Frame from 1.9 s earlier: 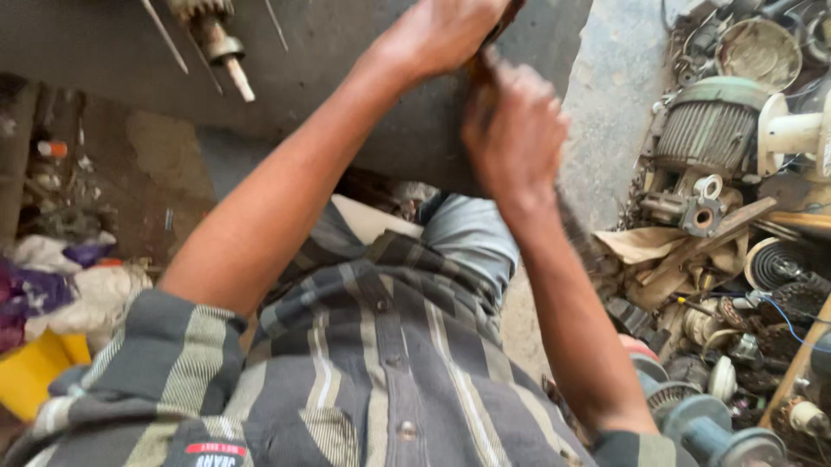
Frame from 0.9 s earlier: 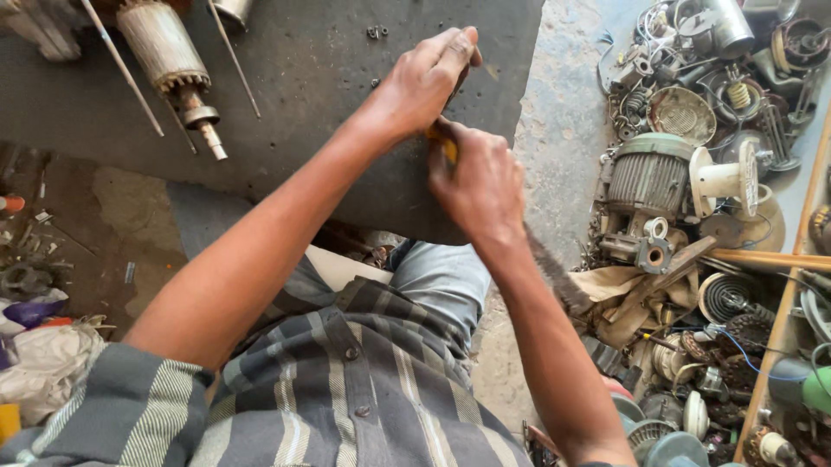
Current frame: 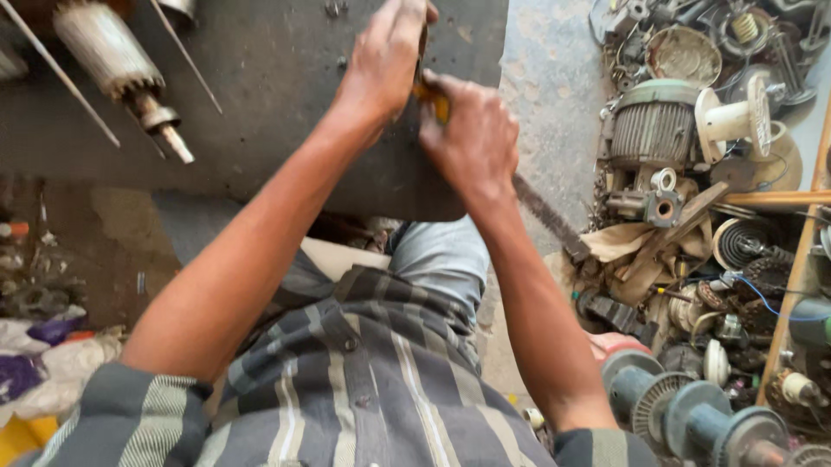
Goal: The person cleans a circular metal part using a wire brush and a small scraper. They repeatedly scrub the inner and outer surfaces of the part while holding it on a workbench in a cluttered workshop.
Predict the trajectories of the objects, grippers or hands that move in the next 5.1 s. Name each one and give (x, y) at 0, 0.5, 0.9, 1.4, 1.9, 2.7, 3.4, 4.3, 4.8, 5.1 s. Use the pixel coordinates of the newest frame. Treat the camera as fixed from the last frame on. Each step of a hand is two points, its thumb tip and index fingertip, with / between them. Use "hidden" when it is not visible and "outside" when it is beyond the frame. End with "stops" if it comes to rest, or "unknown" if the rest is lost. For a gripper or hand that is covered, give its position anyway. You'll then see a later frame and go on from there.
round rusty metal disc with center hole: (421, 49) (431, 36) (422, 35) (381, 63) (384, 90) (358, 79) hidden outside (404, 31) (432, 19)
hacksaw blade scraper with yellow end: (501, 169) (503, 165) (493, 177) (476, 188) (460, 195) (450, 185) (554, 243) (549, 245) (501, 150) (516, 140)
left hand: outside/(420, 19) outside/(438, 3) outside/(431, 7) outside/(403, 29) (429, 47)/(429, 54) (408, 17)/(404, 34) (614, 13)/outside outside outside/(419, 12) outside
right hand: (423, 111)/(423, 81) (427, 97)/(425, 65) (419, 93)/(417, 70) (400, 123)/(401, 88) (393, 128)/(395, 110) (381, 127)/(386, 100) (543, 195)/(563, 180) (530, 184)/(550, 165) (426, 103)/(430, 71) (428, 68)/(429, 45)

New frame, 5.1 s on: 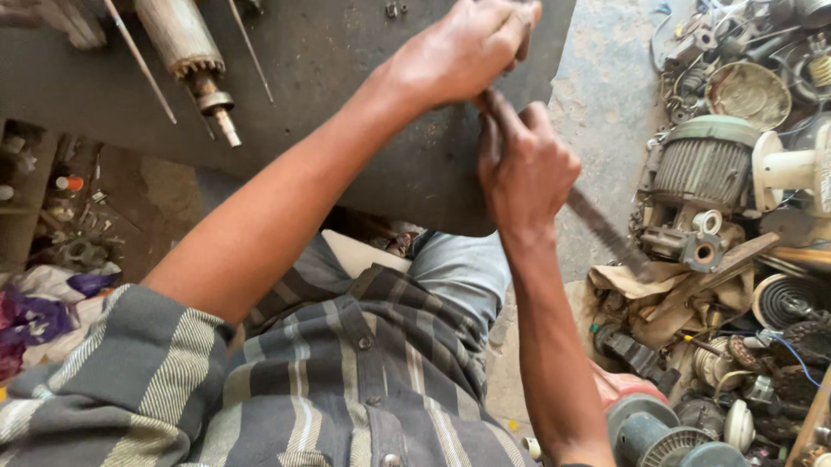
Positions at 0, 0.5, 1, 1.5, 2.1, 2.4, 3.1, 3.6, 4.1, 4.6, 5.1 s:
round rusty metal disc with center hole: (500, 62) (499, 64) (479, 64) (446, 86) (448, 91) (446, 91) (438, 85) (448, 96) (433, 93) (441, 88) (450, 82)
hacksaw blade scraper with yellow end: (565, 192) (543, 197) (532, 199) (510, 217) (496, 201) (504, 202) (499, 204) (488, 219) (486, 204) (504, 200) (517, 199)
left hand: (516, 22)/(511, 41) (530, 19)/(507, 62) outside/(509, 52) (507, 28)/(483, 74) (498, 35)/(480, 65) (501, 35)/(485, 59) (489, 19)/(470, 60) (497, 23)/(479, 45) (470, 51)/(461, 53) unknown
right hand: (489, 112)/(493, 90) (478, 123)/(478, 105) (464, 135)/(473, 106) (464, 155)/(482, 112) (452, 136)/(455, 101) (448, 130)/(453, 94) (450, 129)/(453, 91) (446, 129)/(452, 97) (444, 120)/(454, 88) (454, 117)/(459, 81) (457, 121)/(455, 85)

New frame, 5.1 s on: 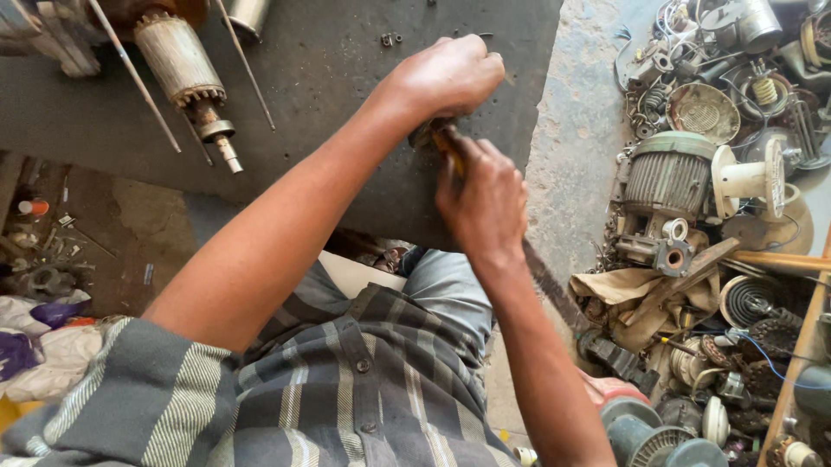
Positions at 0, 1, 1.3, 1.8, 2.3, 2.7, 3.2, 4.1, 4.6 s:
hacksaw blade scraper with yellow end: (513, 231) (520, 224) (527, 219) (518, 228) (509, 226) (523, 225) (530, 213) (526, 213) (537, 216)
left hand: (480, 77)/(480, 77) (481, 72)/(475, 88) (480, 82)/(477, 88) (496, 67)/(490, 80) (475, 75)/(475, 76) (480, 73)/(479, 77) (481, 90)/(478, 89) (475, 85)/(479, 92) (484, 82)/(482, 98)

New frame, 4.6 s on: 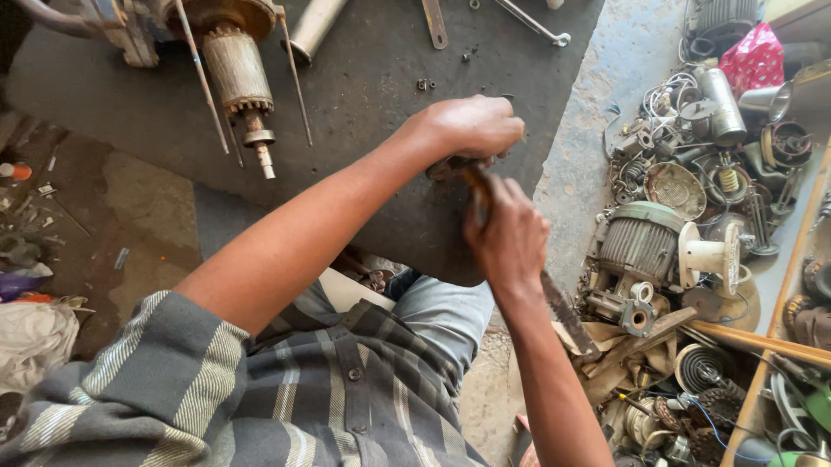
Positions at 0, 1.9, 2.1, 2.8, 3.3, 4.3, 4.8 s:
round rusty metal disc with center hole: (460, 160) (480, 159) (478, 150) (493, 186) (480, 157) (479, 143) (474, 138)
hacksaw blade scraper with yellow end: (532, 263) (517, 268) (514, 269) (514, 292) (513, 269) (486, 264) (488, 260)
left hand: (500, 139)/(495, 151) outside outside (512, 186)/(519, 158) (501, 138)/(509, 152) (493, 119)/(506, 134) (485, 111)/(502, 127)
right hand: (474, 194)/(473, 167) (467, 202)/(472, 183) (466, 196)/(471, 179) (467, 210)/(474, 202) (472, 195)/(480, 171) (460, 184)/(465, 161) (459, 185)/(464, 158)

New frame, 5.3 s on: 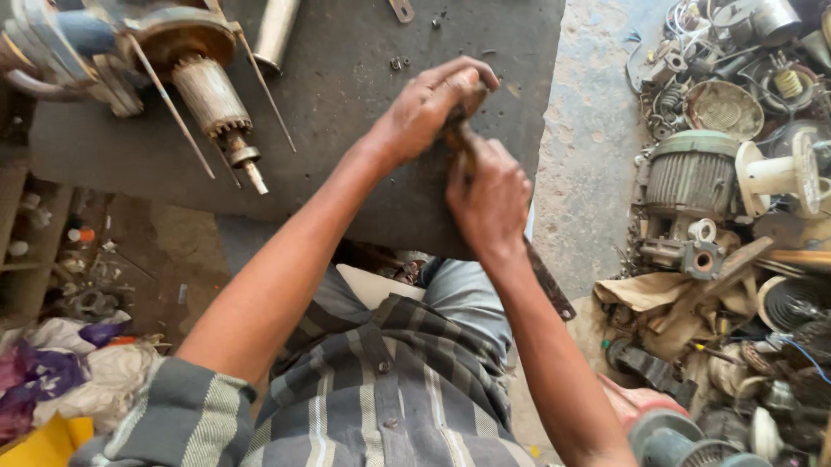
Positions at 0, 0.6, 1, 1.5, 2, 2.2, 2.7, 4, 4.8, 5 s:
round rusty metal disc with center hole: (461, 104) (456, 106) (593, 83) (632, 116) (470, 107) (449, 124) (454, 123) (431, 107) stops
hacksaw blade scraper with yellow end: (514, 224) (518, 224) (593, 258) (627, 323) (567, 276) (531, 266) (490, 243) (488, 229) (493, 226) (494, 224)
left hand: (469, 80)/(487, 93) (469, 74)/(490, 84) (615, 97)/(619, 82) (629, 143)/(638, 127) (487, 70)/(502, 91) (467, 89)/(484, 105) (462, 100)/(481, 109) (421, 56)/(460, 72) stops
right hand: (453, 155)/(451, 125) (469, 159)/(472, 127) (584, 216)/(604, 191) (624, 291)/(647, 275) (548, 235)/(567, 205) (489, 203)/(506, 163) (443, 174)/(446, 145) (445, 161)/(450, 134) (439, 164)/(441, 134) (434, 165)/(432, 134)

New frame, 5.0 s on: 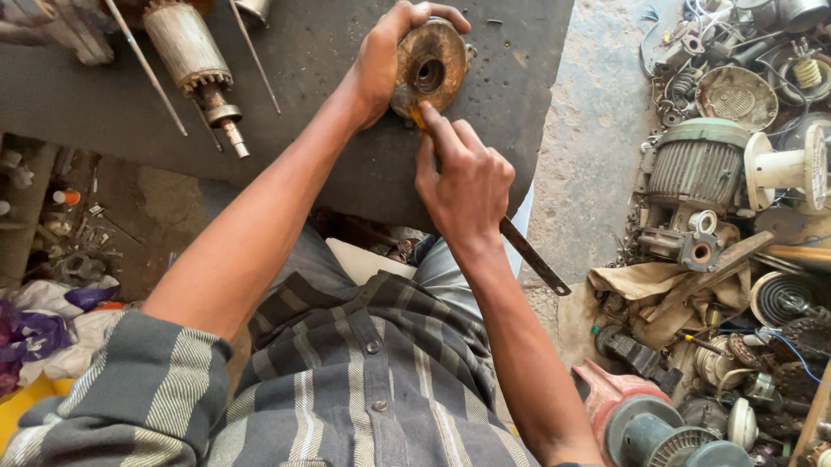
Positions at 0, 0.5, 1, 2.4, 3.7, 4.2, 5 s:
hacksaw blade scraper with yellow end: (491, 202) (517, 192) (565, 107) (554, 121) (544, 164) (543, 162) (524, 164)
right hand: (430, 135)/(429, 101) (437, 129)/(421, 103) (457, 108)/(422, 101) (442, 114)/(413, 100) (445, 124)/(422, 98) (452, 125)/(422, 100) (437, 124)/(425, 95)

